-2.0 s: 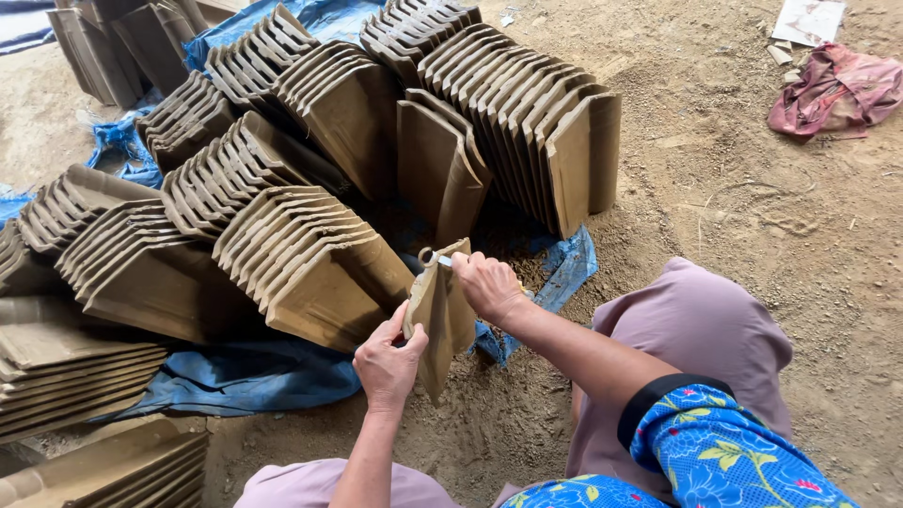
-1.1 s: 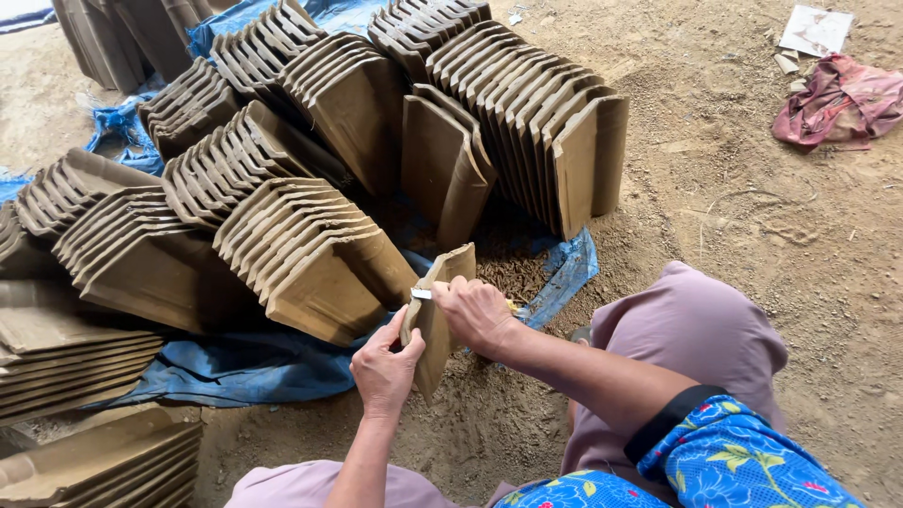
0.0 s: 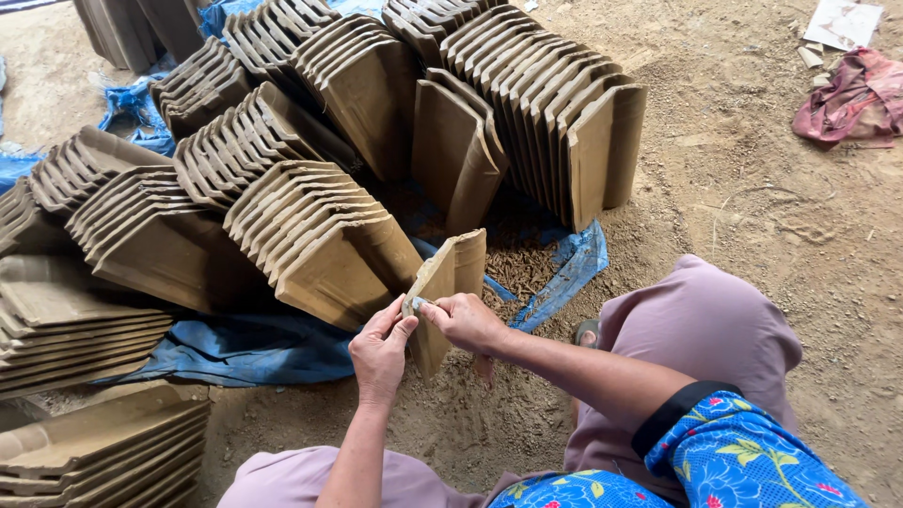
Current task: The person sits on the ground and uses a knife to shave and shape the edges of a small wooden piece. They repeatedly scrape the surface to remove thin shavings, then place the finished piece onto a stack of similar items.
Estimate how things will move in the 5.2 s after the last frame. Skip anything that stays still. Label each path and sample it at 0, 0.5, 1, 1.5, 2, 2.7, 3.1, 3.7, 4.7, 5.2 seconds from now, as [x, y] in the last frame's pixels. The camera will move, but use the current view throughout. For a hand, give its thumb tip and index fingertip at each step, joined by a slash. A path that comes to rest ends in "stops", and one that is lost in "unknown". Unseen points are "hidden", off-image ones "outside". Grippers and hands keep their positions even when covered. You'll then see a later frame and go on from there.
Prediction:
curved brown clay roof tile: [447, 289] [445, 296] [443, 297] [445, 292] [443, 291] [439, 294] [438, 305] [436, 294] [437, 306] [420, 340]
small knife with pink and yellow handle: [444, 323] [441, 333] [438, 341] [436, 324] [437, 317] [432, 333] [460, 271] [417, 331] [500, 256] [494, 327]
left hand: [416, 316]/[401, 294] [411, 326]/[398, 304] [404, 326]/[393, 306] [410, 320]/[396, 299] [408, 323]/[393, 301] [399, 318]/[386, 301] [412, 321]/[400, 303] [390, 319]/[381, 301] [396, 318]/[389, 298] [445, 333]/[429, 322]
right hand: [423, 309]/[445, 331] [420, 324]/[445, 344] [413, 334]/[438, 357] [416, 310]/[438, 331] [417, 305]/[442, 327] [412, 328]/[436, 343] [452, 251]/[461, 281] [398, 315]/[423, 339] [478, 254]/[489, 256] [487, 321]/[481, 328]

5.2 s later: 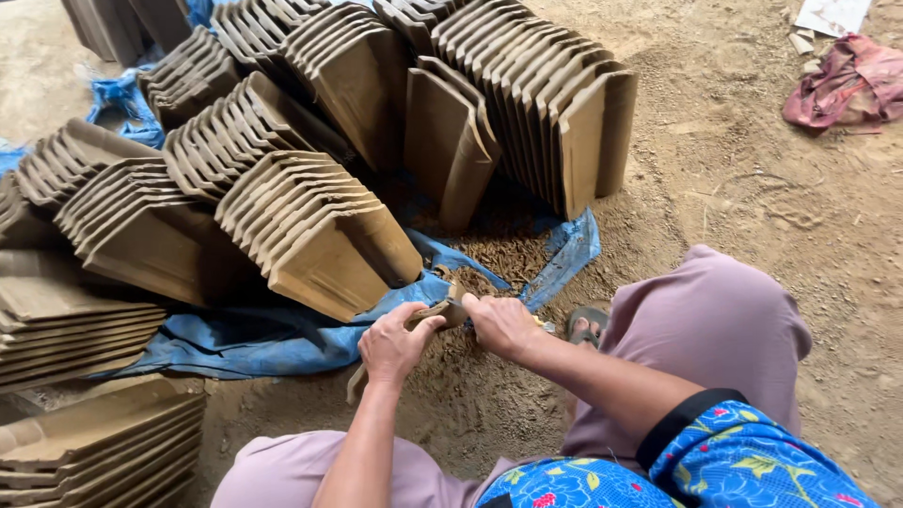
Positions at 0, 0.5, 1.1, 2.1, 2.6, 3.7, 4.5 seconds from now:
small knife with pink and yellow handle: [488, 313] [488, 297] [476, 306] [473, 337] [465, 342] [503, 301] [473, 314]
left hand: [439, 320]/[424, 310] [442, 316]/[427, 313] [430, 308]/[422, 298] [448, 315]/[438, 313] [448, 313]/[440, 313] [409, 324]/[410, 316] [400, 321]/[374, 320]
right hand: [481, 308]/[475, 315] [468, 302]/[474, 299] [467, 295]/[469, 313] [460, 321]/[474, 344] [454, 322]/[466, 347] [483, 300]/[483, 303] [465, 313]/[460, 314]

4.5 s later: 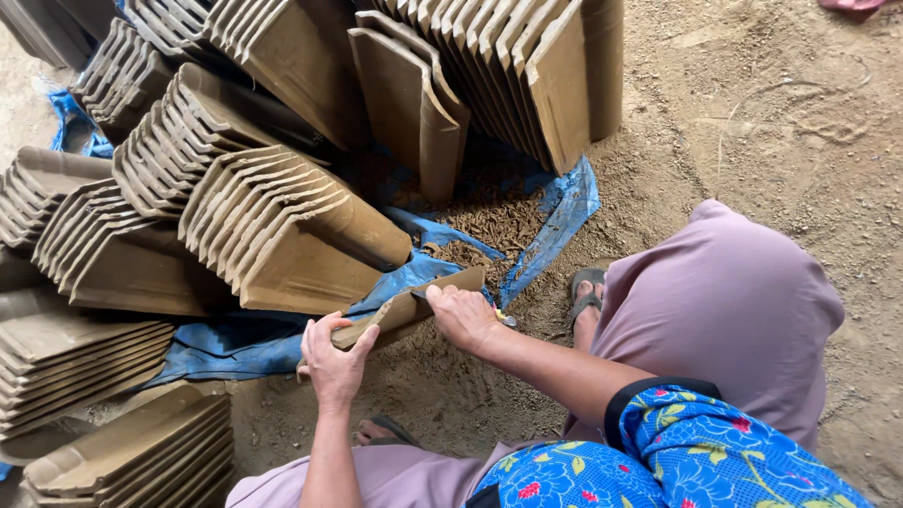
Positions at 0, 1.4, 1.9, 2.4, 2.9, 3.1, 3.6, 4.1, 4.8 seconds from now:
curved brown clay roof tile: [397, 315] [401, 322] [414, 314] [403, 317] [405, 322] [406, 318] [411, 331] [403, 340] [425, 290]
small knife with pink and yellow handle: [454, 302] [465, 306] [516, 294] [443, 312] [460, 309] [502, 297] [512, 304] [509, 308] [440, 305]
left hand: [374, 324]/[348, 326] [372, 340]/[351, 328] [366, 338]/[347, 326] [371, 337]/[349, 326] [374, 340]/[352, 326] [366, 340]/[345, 326] [351, 337]/[341, 312] [342, 353]/[335, 339] [397, 347]/[407, 327]
right hand: [445, 302]/[441, 304] [441, 300]/[443, 314] [503, 286]/[500, 293] [427, 300]/[432, 318] [442, 309]/[435, 311] [475, 295]/[483, 299] [492, 282]/[504, 303] [497, 298]/[500, 298] [427, 301]/[426, 311]

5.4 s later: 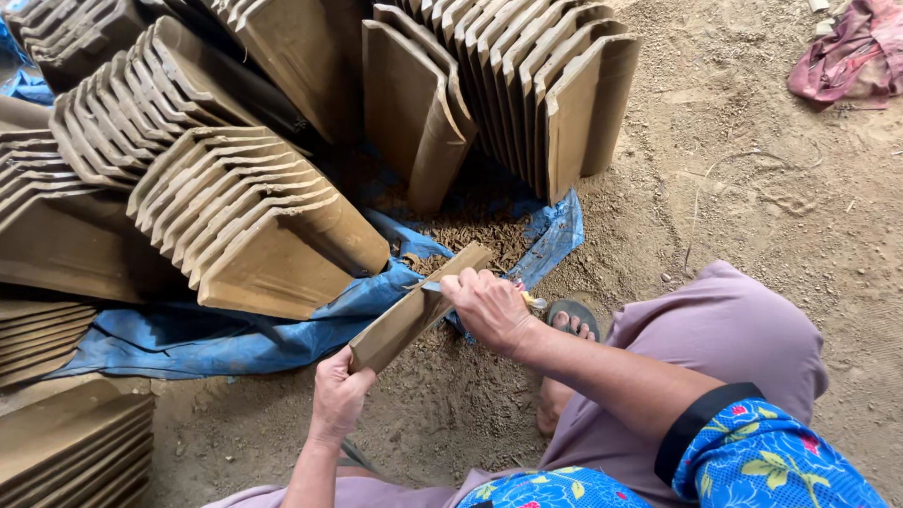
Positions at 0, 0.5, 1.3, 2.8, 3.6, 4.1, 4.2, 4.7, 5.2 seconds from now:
curved brown clay roof tile: [416, 313] [415, 312] [410, 309] [409, 313] [387, 320] [374, 326] stops
small knife with pink and yellow handle: [474, 292] [535, 267] [415, 332] [469, 281] [495, 279] [512, 298] [522, 301] [472, 297] [466, 311]
left hand: [369, 373]/[382, 353] [362, 376]/[372, 365] [352, 343]/[383, 332] [376, 348]/[377, 336] [325, 337]/[323, 334] [295, 343]/[291, 342] [287, 343]/[288, 353] [286, 343]/[286, 353] [291, 342]/[291, 358]
right hand: [462, 289]/[459, 289] [524, 241]/[522, 263] [410, 307]/[413, 339] [452, 272]/[457, 280] [486, 269]/[478, 274] [500, 302]/[495, 294] [507, 279]/[504, 308] [470, 297]/[461, 300] [458, 307]/[456, 314]

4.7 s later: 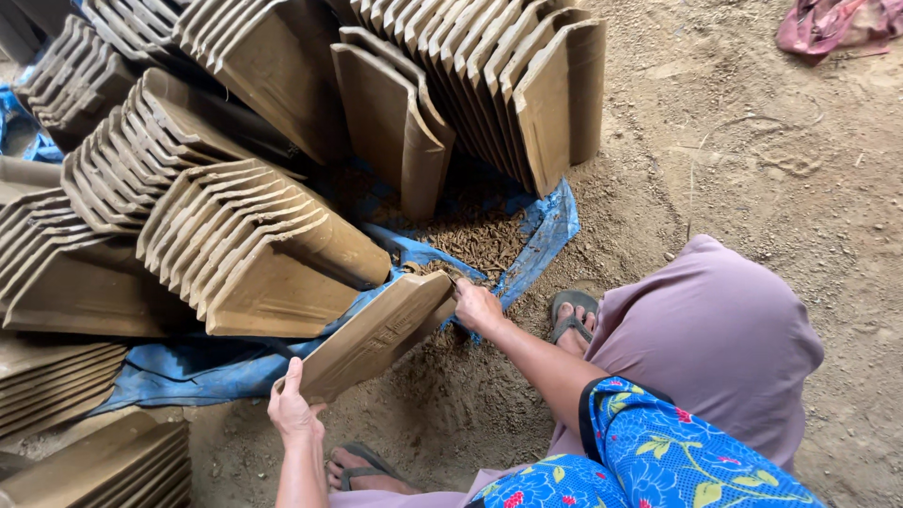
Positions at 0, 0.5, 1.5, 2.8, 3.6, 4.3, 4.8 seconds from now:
curved brown clay roof tile: [378, 336] [373, 336] [377, 342] [432, 282] [434, 282] [442, 279] [454, 273]
small knife with pink and yellow handle: [471, 298] [470, 312] [414, 276] [466, 290] [467, 253] [475, 238] [492, 216]
left hand: [294, 361]/[296, 370] [298, 360]/[301, 375] [319, 386]/[327, 382] [416, 329]/[407, 303] [420, 320]/[410, 296] [428, 325]/[418, 299] [445, 327]/[437, 301]
right hand: [469, 298]/[461, 301] [462, 308]/[460, 315] [393, 298]/[420, 295] [456, 286]/[460, 294] [459, 242]/[458, 250] [454, 232]/[469, 240] [489, 207]/[489, 214]

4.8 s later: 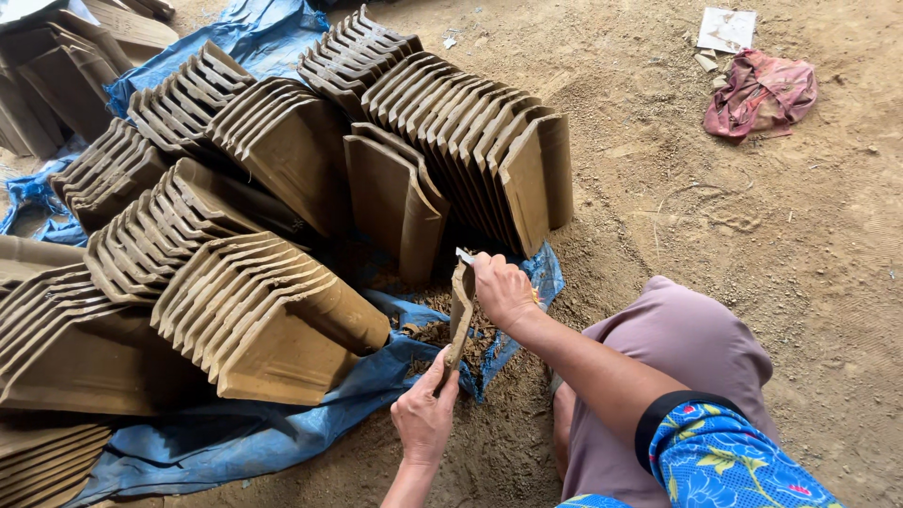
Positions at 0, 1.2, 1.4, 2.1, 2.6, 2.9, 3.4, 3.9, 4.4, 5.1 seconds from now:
curved brown clay roof tile: [460, 322] [448, 339] [448, 339] [442, 331] [438, 329] [437, 322] [444, 335] [436, 336] stops
small knife with pink and yellow handle: [488, 274] [471, 300] [470, 303] [466, 323] [449, 357] [443, 366] [467, 281] [459, 326] [455, 289] [459, 290]
left hand: [453, 373]/[445, 348] [435, 381]/[427, 358] [435, 382]/[427, 359] [428, 374]/[420, 351] [420, 369]/[414, 347] [415, 367]/[411, 349] [430, 371]/[426, 350] [418, 370]/[414, 351] stops
right hand: [485, 265]/[486, 272] [452, 284]/[472, 303] [451, 289]/[474, 307] [449, 308]/[477, 333] [433, 345]/[461, 361] [429, 363]/[449, 373] [453, 269]/[466, 295] [432, 317]/[465, 333] [441, 274]/[455, 299] [445, 279]/[454, 303]

